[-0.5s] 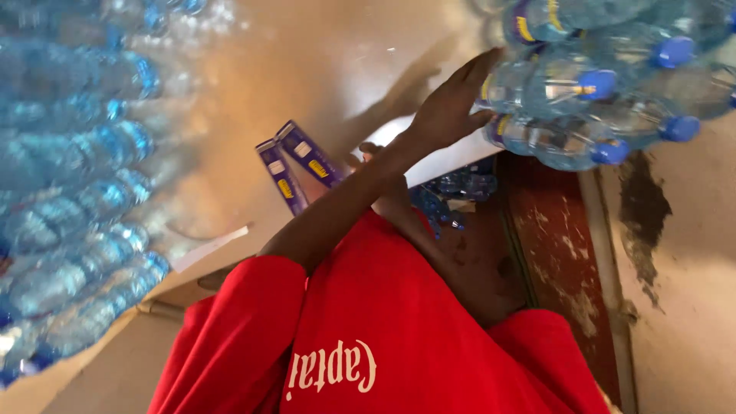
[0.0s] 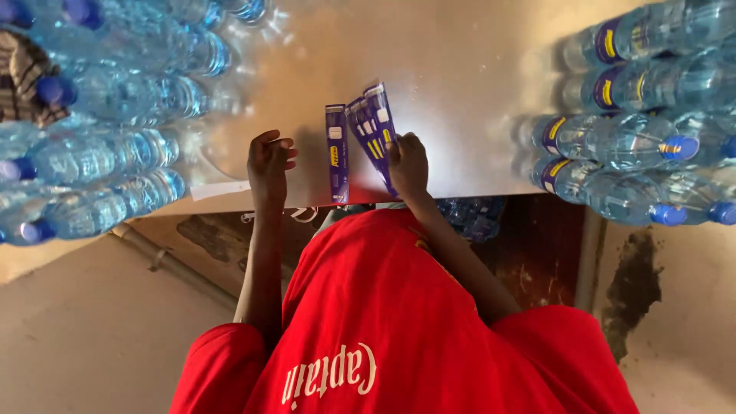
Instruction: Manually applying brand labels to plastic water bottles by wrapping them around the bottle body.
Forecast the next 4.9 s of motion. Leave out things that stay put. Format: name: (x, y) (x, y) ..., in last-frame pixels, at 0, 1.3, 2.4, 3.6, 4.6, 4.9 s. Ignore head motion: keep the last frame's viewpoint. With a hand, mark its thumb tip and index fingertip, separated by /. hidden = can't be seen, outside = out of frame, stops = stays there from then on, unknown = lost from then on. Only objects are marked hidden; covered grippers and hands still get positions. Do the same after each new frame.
clear water bottle with blue cap: hidden hidden hidden hidden (452, 16) (448, 57)
purple brand label with yellow logo: (381, 129) (337, 192) (240, 210) (567, 89) (479, 69) (445, 61)
bunch of purple labels: (370, 140) (394, 126) stops
left hand: (285, 143)/(279, 134) (332, 176)/(341, 169) (199, 196)/(203, 180) outside (472, 25)/(440, 23) (442, 115)/(421, 67)
right hand: (385, 143)/(390, 138) (349, 177)/(350, 172) (244, 203)/(245, 174) (594, 211)/(575, 177) (514, 117)/(536, 107) (479, 102)/(486, 99)

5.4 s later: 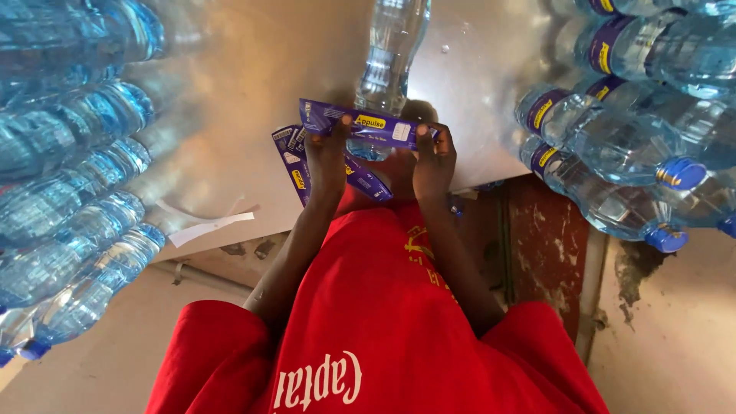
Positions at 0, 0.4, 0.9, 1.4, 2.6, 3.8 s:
clear water bottle with blue cap: (389, 63) (386, 70) (383, 80) (361, 85) (429, 98) (606, 69)
purple brand label with yellow logo: (370, 124) (369, 121) (368, 119) (360, 128) (383, 182) (534, 67)
left hand: (354, 120)/(348, 111) (350, 120)/(341, 104) (351, 113)/(345, 101) (341, 124)/(351, 126) (406, 198)/(368, 131) (522, 88)/(525, 5)
right hand: (424, 127)/(418, 128) (422, 116)/(416, 121) (412, 109)/(405, 107) (399, 108)/(379, 99) (415, 140)/(406, 97) (365, 163)/(367, 158)

